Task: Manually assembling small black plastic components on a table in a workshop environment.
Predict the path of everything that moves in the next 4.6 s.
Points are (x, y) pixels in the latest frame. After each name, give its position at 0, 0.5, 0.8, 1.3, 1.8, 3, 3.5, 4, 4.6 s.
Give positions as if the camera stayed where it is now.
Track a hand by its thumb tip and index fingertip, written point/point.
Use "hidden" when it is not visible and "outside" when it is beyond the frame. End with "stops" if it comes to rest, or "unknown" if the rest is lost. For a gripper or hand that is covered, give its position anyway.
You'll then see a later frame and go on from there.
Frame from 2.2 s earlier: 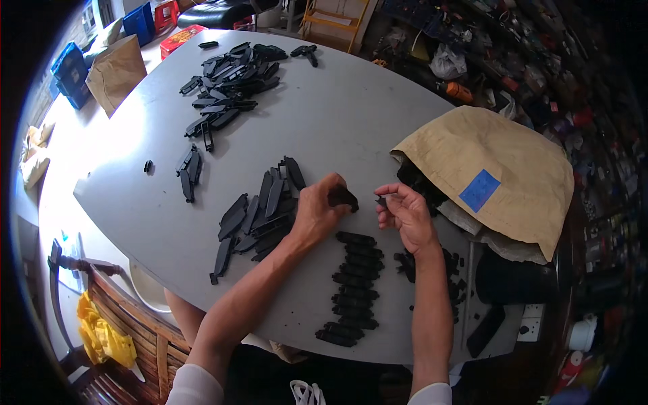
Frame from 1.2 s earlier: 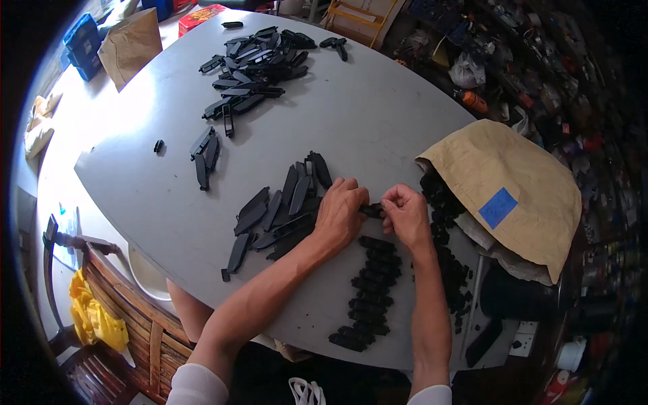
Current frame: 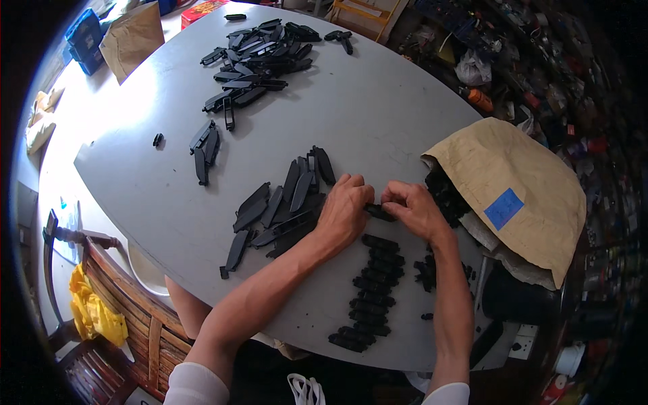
long black plastic shell: (378, 212) (378, 212) (377, 213) (380, 212) (378, 213) (370, 211) (381, 230) stops
long black plastic shell: (324, 165) (324, 165) (324, 165) (324, 165) (324, 165) (324, 165) (352, 171) (380, 176) (395, 193)
left hand: (361, 213)/(366, 202) (362, 214)/(367, 204) (362, 213)/(367, 203) (365, 215)/(367, 201) (363, 216)/(367, 203) (364, 215)/(362, 204) (329, 180)/(342, 170) (368, 175)/(368, 170) (388, 188)/(397, 177)
right hand: (385, 205)/(389, 200) (394, 203)/(396, 200) (386, 207)/(388, 204) (424, 261)/(428, 253) (415, 236)/(419, 230) (376, 206)/(386, 204) (387, 213)/(391, 212) (411, 210)/(413, 199) (419, 200)/(416, 192)

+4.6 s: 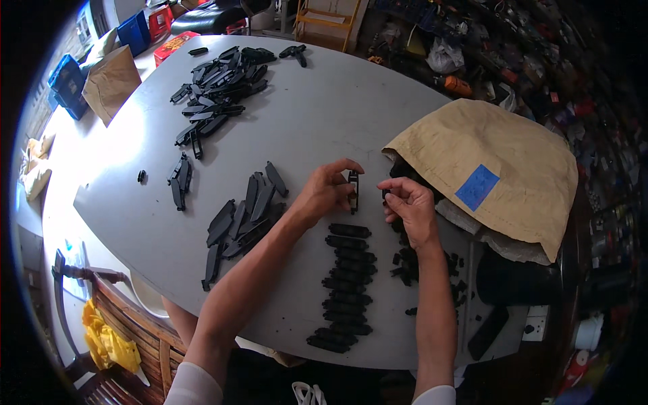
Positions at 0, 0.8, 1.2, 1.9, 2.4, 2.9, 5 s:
long black plastic shell: (353, 191) (351, 203) (347, 204) (350, 206) (350, 211) (353, 209) (345, 209)
small black plastic clip: (385, 195) (377, 199) (361, 203) hidden hidden hidden hidden
left hand: (351, 188)/(359, 176) (340, 207)/(344, 191) (338, 212)/(339, 198) (341, 213)/(340, 200) (337, 214)/(341, 203) (339, 213)/(339, 200) (343, 213)/(342, 203)
right hand: (385, 195)/(380, 187) (377, 202)/(376, 188) (359, 199)/(359, 194) (360, 203)/(368, 196) (364, 203)/(368, 202) (417, 275)/(419, 271) (352, 205)/(363, 197)

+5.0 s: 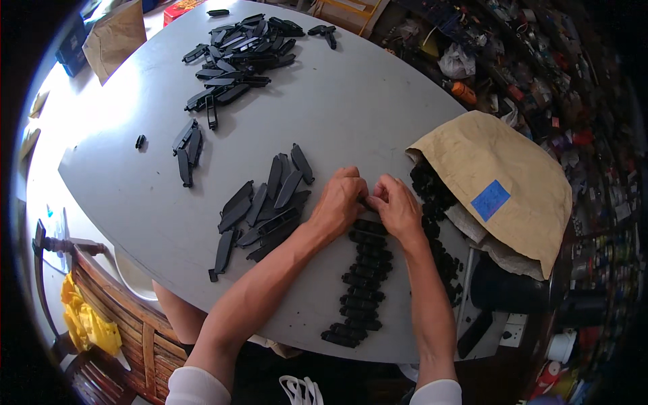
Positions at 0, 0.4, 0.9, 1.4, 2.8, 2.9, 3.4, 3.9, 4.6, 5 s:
gray metal rod: (466, 294) (466, 294) (466, 294) (466, 294) (468, 286) (463, 283) (457, 276) (384, 301) stops
long black plastic shell: (366, 204) (373, 210) (393, 228) hidden hidden hidden (401, 360) (400, 366) stops
row of black plastic shells: (363, 285) (363, 285) (362, 266) (352, 274) (293, 256) (291, 258) (273, 247) stops
left hand: (360, 207)/(362, 197) (353, 202)/(359, 186) (340, 343)/(367, 328) (299, 326)/(331, 324) (240, 253)/(254, 248) (280, 284)/(287, 277) (341, 306)/(341, 303) (349, 318)/(351, 313) (354, 320)/(355, 318) (356, 317)/(357, 316)
right hand: (370, 200)/(382, 194) (365, 194)/(373, 189) (366, 207)/(370, 196) (378, 230)/(389, 228) (438, 308)/(444, 300) (454, 315)/(461, 308) (457, 306)/(461, 302) (391, 345)/(397, 334) (396, 341)/(397, 341) (391, 342)/(391, 342)

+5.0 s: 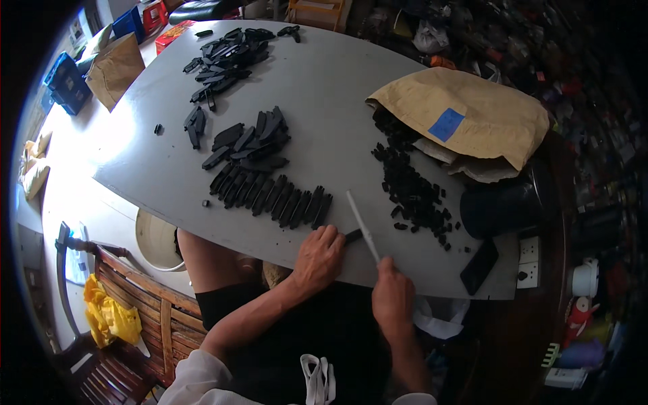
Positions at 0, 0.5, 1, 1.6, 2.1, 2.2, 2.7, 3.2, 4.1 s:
gray metal rod: (364, 231) (384, 214) (356, 214) (378, 197) (342, 210) (342, 210) (335, 216) (374, 196) (338, 213)
long black plastic shell: (312, 206) (323, 213) (334, 220) (352, 226) (367, 229) stops
long black plastic shell: hidden hidden (312, 203) (312, 203) (319, 209) (322, 214) (327, 221) (350, 230) (350, 230)
long black plastic shell: hidden hidden hidden (288, 199) (288, 199) (288, 199) (288, 199) (288, 199) (313, 215)
left hand: (342, 245)/(341, 241) (342, 236)/(337, 222) (327, 233)/(328, 225) (350, 239)/(348, 232) (315, 226)/(315, 221) (316, 231)/(319, 223) (319, 235)/(321, 228) (340, 235)/(332, 223) (315, 231)/(311, 225)
right hand: (382, 271)/(383, 272) (398, 255)/(398, 262) (374, 253)/(375, 258) (391, 243)/(392, 251) (361, 250)/(365, 256) (360, 250)/(364, 256) (360, 258)/(362, 257) (386, 243)/(386, 251) (358, 252)/(361, 256)

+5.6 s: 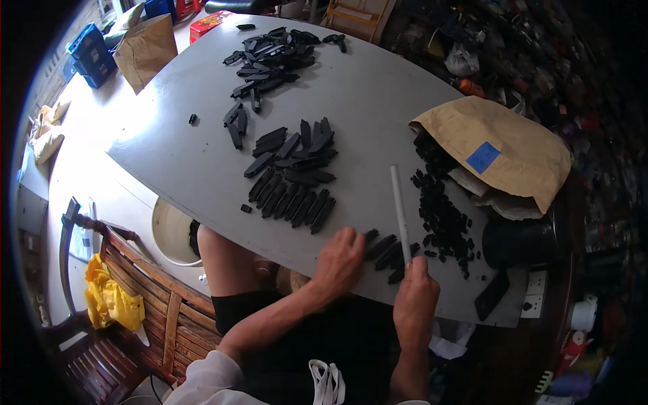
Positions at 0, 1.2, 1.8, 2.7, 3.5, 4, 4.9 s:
gray metal rod: (401, 217) (360, 232) (355, 233) (354, 231) (381, 213) (351, 230) (383, 208)
long black plastic shell: (323, 215) (344, 232) (343, 236) (361, 243) hidden hidden hidden
long black plastic shell: (317, 207) (317, 207) (317, 207) (339, 228) (362, 237) (362, 241) hidden
long black plastic shell: hidden (306, 208) (306, 208) (306, 208) (306, 208) (332, 224) (344, 232)
left hand: (359, 253)/(360, 244) (336, 246)/(340, 235) (336, 246)/(336, 238) (329, 240)/(331, 228) (352, 248)/(350, 234) (324, 236)/(324, 226) (334, 244)/(330, 234)
right hand: (408, 265)/(406, 270) (374, 270)/(378, 277) (368, 276)/(372, 276) (370, 271)/(374, 277) (391, 261)/(393, 268) (368, 270)/(373, 277) (390, 261)/(391, 267)

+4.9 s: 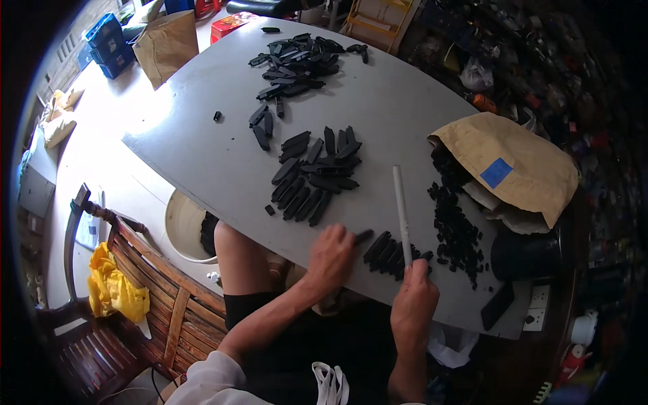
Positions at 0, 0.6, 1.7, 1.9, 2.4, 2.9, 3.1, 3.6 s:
gray metal rod: (402, 217) (370, 228) (365, 232) (374, 214) (388, 212) (380, 223) (362, 231) (377, 212)
long black plastic shell: (320, 209) (348, 231) (360, 243) (360, 243) hidden hidden hidden hidden
long black plastic shell: (308, 206) (308, 206) (335, 224) (341, 230) (350, 232) (355, 240) stops
long black plastic shell: hidden (297, 203) (297, 203) (297, 203) (297, 203) (314, 214) (334, 228) (334, 228)
left hand: (351, 249)/(348, 239) (341, 244)/(338, 234) (324, 234)/(323, 221) (337, 241)/(333, 231) (340, 241)/(337, 231) (307, 224)/(304, 214) (327, 239)/(324, 228) (329, 239)/(325, 227)
right hand: (406, 267)/(406, 273) (380, 274)/(385, 279) (382, 271)/(385, 277) (383, 265)/(385, 270) (400, 259)/(399, 265) (392, 266)/(395, 274) (379, 269)/(383, 277) (388, 261)/(388, 265)

